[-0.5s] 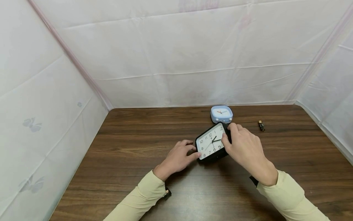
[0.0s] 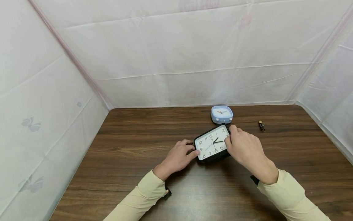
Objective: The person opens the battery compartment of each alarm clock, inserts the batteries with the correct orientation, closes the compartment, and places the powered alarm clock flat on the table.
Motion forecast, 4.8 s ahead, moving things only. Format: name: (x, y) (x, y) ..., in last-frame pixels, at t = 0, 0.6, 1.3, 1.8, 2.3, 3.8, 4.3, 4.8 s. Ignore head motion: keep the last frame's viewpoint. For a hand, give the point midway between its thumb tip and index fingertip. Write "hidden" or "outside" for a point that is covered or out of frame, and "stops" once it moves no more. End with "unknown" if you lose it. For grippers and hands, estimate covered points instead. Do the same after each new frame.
black rectangular alarm clock: (213, 144) (213, 146) (212, 148) (212, 149) (212, 150) (207, 149) (202, 148) (195, 144)
left hand: (193, 152) (192, 151) (191, 153) (190, 152) (189, 152) (183, 149) (178, 148) (171, 145)
right hand: (229, 138) (231, 141) (230, 144) (229, 147) (229, 150) (224, 148) (218, 145) (211, 143)

